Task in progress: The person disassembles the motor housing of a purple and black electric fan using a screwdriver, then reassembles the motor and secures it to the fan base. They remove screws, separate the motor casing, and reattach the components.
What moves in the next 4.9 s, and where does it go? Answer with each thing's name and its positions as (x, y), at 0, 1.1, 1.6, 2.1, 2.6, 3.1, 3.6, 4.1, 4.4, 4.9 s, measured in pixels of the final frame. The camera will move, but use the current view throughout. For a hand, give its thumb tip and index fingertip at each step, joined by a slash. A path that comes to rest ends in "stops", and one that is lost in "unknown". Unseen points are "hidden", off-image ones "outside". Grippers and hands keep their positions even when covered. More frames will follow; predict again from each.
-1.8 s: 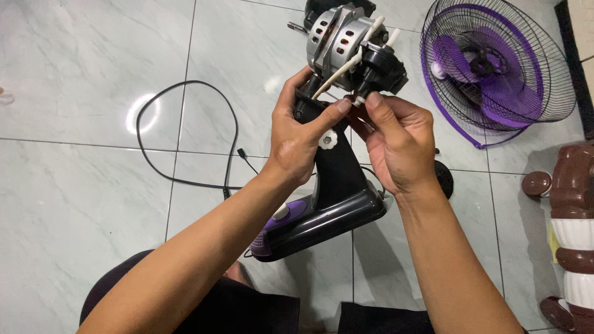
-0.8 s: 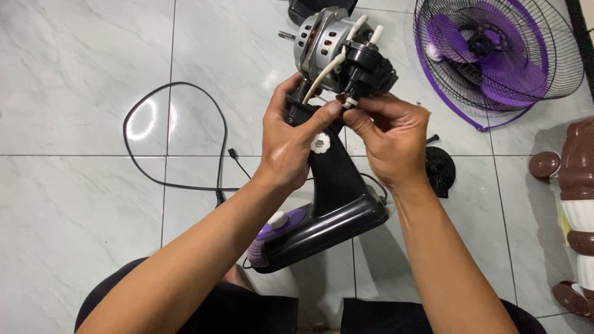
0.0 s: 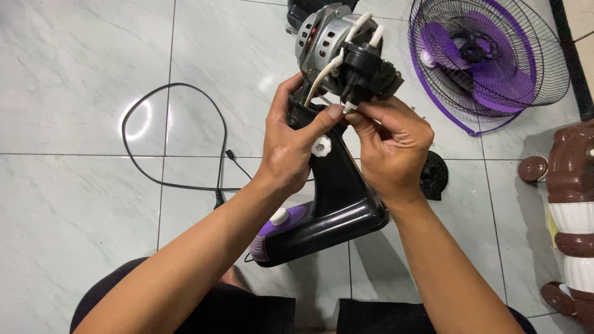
black and purple fan base: (329, 212) (332, 215) (332, 216) (336, 220) (332, 216) (324, 203) stops
silver fan motor with black gearbox: (345, 54) (356, 59) (352, 59) (359, 59) (355, 58) (346, 49) (349, 52) (348, 52) (346, 52) (344, 50)
left hand: (337, 109)/(317, 74) (343, 112)/(327, 78) (340, 111)/(326, 83) (339, 113)/(339, 90) (347, 117)/(331, 85) (334, 108)/(310, 62) (342, 113)/(309, 61) (343, 111)/(309, 59) stops
right hand: (347, 110)/(351, 101) (352, 113)/(358, 105) (354, 113)/(357, 106) (346, 112)/(355, 104) (367, 104)/(353, 112) (369, 106)/(352, 106) (371, 109)/(361, 115) (375, 108)/(365, 108) (374, 108)/(362, 108) (365, 116)/(360, 112)

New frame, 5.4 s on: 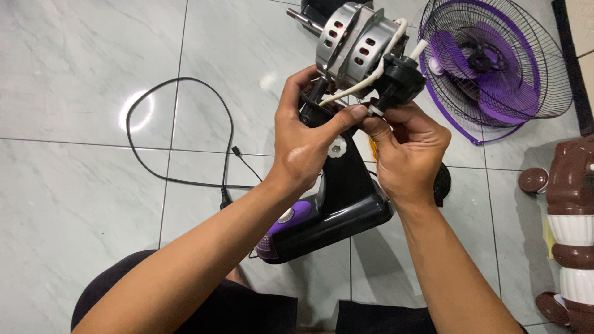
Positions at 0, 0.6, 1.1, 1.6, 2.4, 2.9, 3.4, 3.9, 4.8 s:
black and purple fan base: (338, 204) (339, 208) (340, 203) (340, 201) (358, 234) (359, 240) (364, 246) (359, 243) (351, 244)
silver fan motor with black gearbox: (367, 55) (364, 58) (373, 58) (364, 59) (384, 71) (384, 78) (389, 84) (392, 85) (391, 94)
left hand: (361, 112)/(330, 69) (358, 112)/(332, 73) (364, 115)/(337, 75) (362, 114)/(328, 71) (358, 115)/(350, 97) (366, 126)/(356, 109) (369, 129)/(362, 113) (372, 135)/(359, 112) (374, 142)/(361, 121)
right hand: (364, 118)/(369, 111) (365, 114)/(370, 107) (384, 120)/(379, 118) (380, 117)/(377, 116) (377, 128)/(396, 124) (380, 127)/(392, 122) (377, 133)/(398, 128) (386, 143)/(397, 131) (386, 142)/(396, 136)

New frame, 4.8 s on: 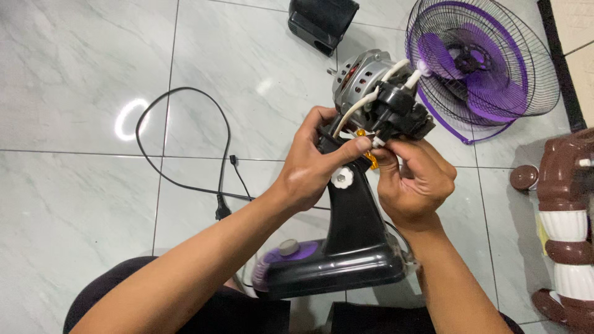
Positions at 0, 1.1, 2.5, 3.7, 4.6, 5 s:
black and purple fan base: (345, 245) (330, 229) (363, 231) (365, 241) (328, 276) (325, 285)
silver fan motor with black gearbox: (379, 96) (346, 100) (357, 80) (366, 90) (387, 141) (391, 159)
left hand: (364, 143)/(351, 123) (319, 116)/(329, 134) (351, 128)/(328, 109) (354, 135)/(336, 118) (359, 163)/(362, 170) (352, 174)/(363, 188)
right hand: (375, 143)/(385, 137) (377, 134)/(394, 116) (359, 135)/(378, 130) (369, 155)/(387, 144) (393, 181)/(380, 110) (403, 197)/(390, 124)

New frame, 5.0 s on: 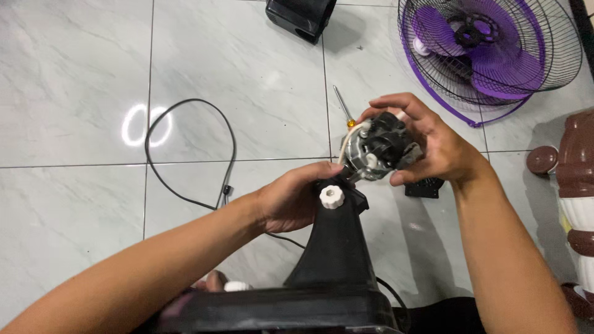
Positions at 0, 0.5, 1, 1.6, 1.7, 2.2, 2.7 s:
black and purple fan base: (325, 278) (300, 270) (281, 226) (285, 190) (248, 145) (266, 168) (275, 159)
silver fan motor with black gearbox: (379, 146) (384, 157) (400, 139) (408, 139) (418, 135) (394, 140) (396, 137)
left hand: (338, 164)/(354, 178) (327, 145)/(351, 179) (315, 101)/(351, 135) (362, 127)/(371, 94) (394, 183)/(399, 148) (384, 211)/(382, 197) (336, 181)/(330, 175)
right hand: (393, 184)/(375, 108) (376, 202)/(371, 124) (377, 169)/(393, 116) (382, 160)/(411, 121) (384, 154)/(416, 116) (370, 157)/(401, 123) (372, 153)/(404, 122)

